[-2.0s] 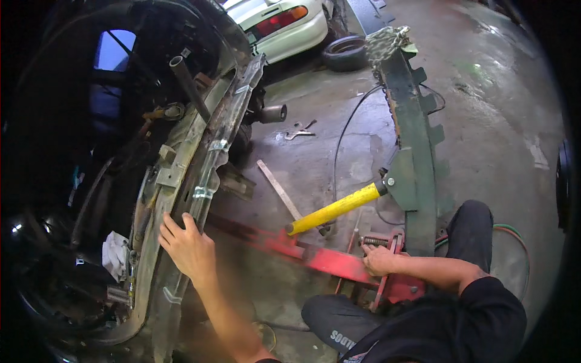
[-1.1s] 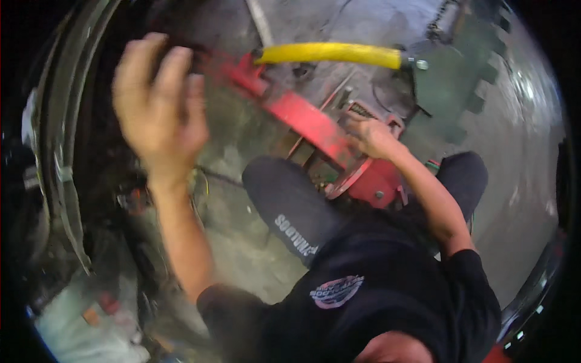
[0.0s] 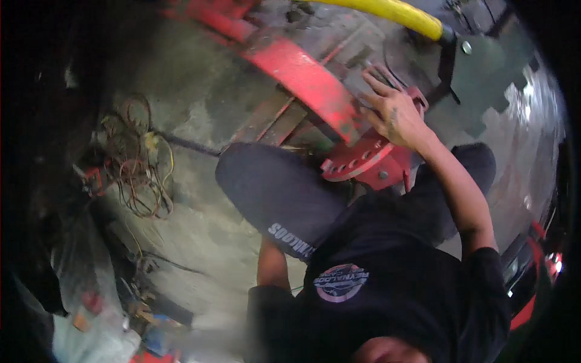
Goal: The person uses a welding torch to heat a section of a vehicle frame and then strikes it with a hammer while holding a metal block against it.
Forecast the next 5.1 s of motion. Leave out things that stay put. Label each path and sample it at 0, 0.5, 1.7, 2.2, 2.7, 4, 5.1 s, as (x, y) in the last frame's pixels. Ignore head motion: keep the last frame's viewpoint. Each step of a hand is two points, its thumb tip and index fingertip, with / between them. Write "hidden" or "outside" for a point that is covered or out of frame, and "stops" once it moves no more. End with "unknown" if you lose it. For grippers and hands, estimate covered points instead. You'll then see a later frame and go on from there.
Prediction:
brass welding torch: (275, 167) (291, 153) (397, 295) outside hidden outside hidden
left hand: (264, 197)/(256, 196) (238, 162)/(237, 165) (393, 301)/(382, 292) unknown
right hand: (369, 111)/(362, 94) (363, 112)/(360, 98) (439, 300)/(433, 273) outside/(344, 345) unknown

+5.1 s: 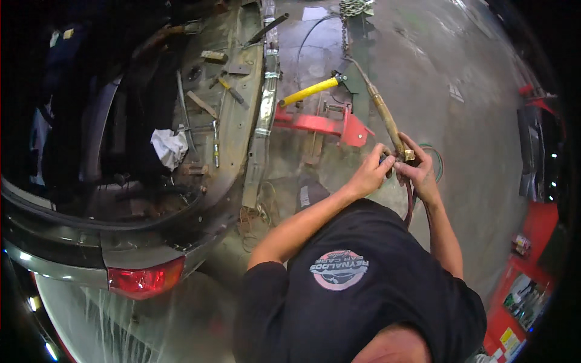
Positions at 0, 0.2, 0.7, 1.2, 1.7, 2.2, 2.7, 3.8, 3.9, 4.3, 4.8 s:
brass welding torch: (385, 115) (369, 107) (349, 76) (352, 90) (356, 85) (372, 129) (358, 137) (364, 135) (367, 134) (388, 123) (397, 128)
blue lighter: (382, 159) (371, 152) (343, 134) (347, 138) (363, 130) (295, 125) (287, 116) hidden hidden hidden (303, 123)
left hand: (393, 157)/(390, 159) (382, 147)/(382, 150) (354, 127)/(356, 131) (357, 131)/(357, 135) (371, 123)/(371, 126) (294, 114)/(293, 111) (278, 106)/(285, 105) (291, 103)/(301, 108) (300, 104)/(308, 110) (339, 142)/(338, 147) (327, 124)/(327, 126)
right hand: (398, 164)/(402, 134) (387, 157)/(388, 125) (360, 141)/(368, 101) (361, 143)/(367, 111) (378, 134)/(375, 104) (405, 171)/(396, 142) (390, 176)/(381, 147) (394, 177)/(386, 148) (394, 174)/(388, 147) (399, 162)/(402, 141) (405, 160)/(411, 138)

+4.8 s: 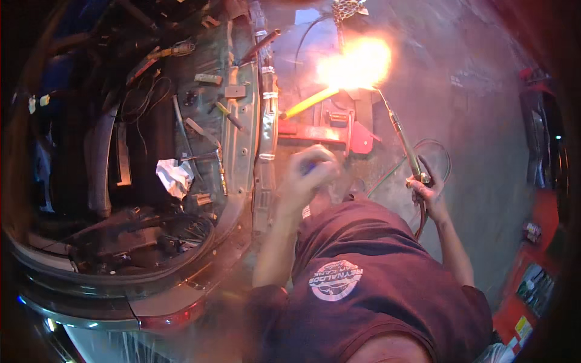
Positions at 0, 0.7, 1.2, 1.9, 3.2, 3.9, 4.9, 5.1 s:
brass welding torch: (406, 147) (381, 142) (359, 163) (343, 159) (322, 162) (471, 67) (326, 153) (333, 155)
blue lighter: (309, 167) hidden hidden (328, 184) (318, 196) (314, 195) (325, 199) (330, 205)
left hand: (333, 167)/(334, 168) outside (346, 155)/(349, 165) (335, 159)/(342, 165) (331, 187)/(334, 193) (318, 195)/(315, 194) (333, 189)/(337, 192) (334, 188)/(339, 188)
right hand: (414, 181)/(420, 156) (400, 172)/(398, 174) (369, 198)/(370, 200) (354, 190)/(356, 172) (336, 193)/(338, 175) (454, 101)/(469, 86) (338, 186)/(338, 162) (343, 187)/(344, 162)

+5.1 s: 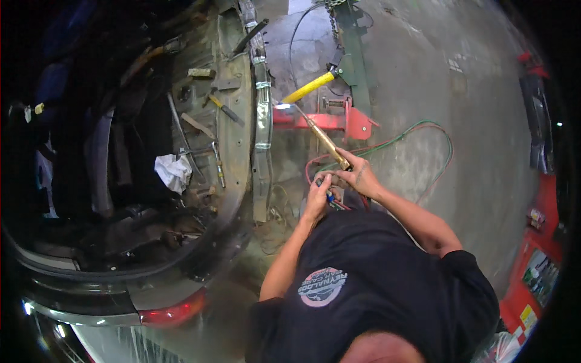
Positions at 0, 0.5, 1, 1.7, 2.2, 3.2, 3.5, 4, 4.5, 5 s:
brass welding torch: (326, 141) (306, 142) (292, 144) (292, 147) (293, 145) (297, 148) (310, 142) (297, 145) (291, 147) (289, 141)
blue lighter: (326, 191) (313, 189) (303, 189) (303, 193) (301, 194) (285, 205) (289, 201) (303, 193) (301, 191) (299, 186)
left hand: (329, 174)/(334, 174) (314, 171)/(319, 172) (303, 170)/(308, 173) (303, 176)/(312, 175) (304, 179)/(310, 180) (288, 188)/(292, 189) (292, 185)/(296, 186) (305, 176)/(311, 173) (306, 177)/(311, 174) (302, 171)/(308, 167)
right hand: (337, 173)/(337, 147) (319, 175)/(319, 150) (306, 174)/(304, 149) (303, 174)/(305, 156) (305, 176)/(308, 159) (301, 177)/(304, 158) (314, 173)/(318, 154) (308, 174)/(310, 155) (305, 175)/(305, 156) (299, 167)/(300, 148)

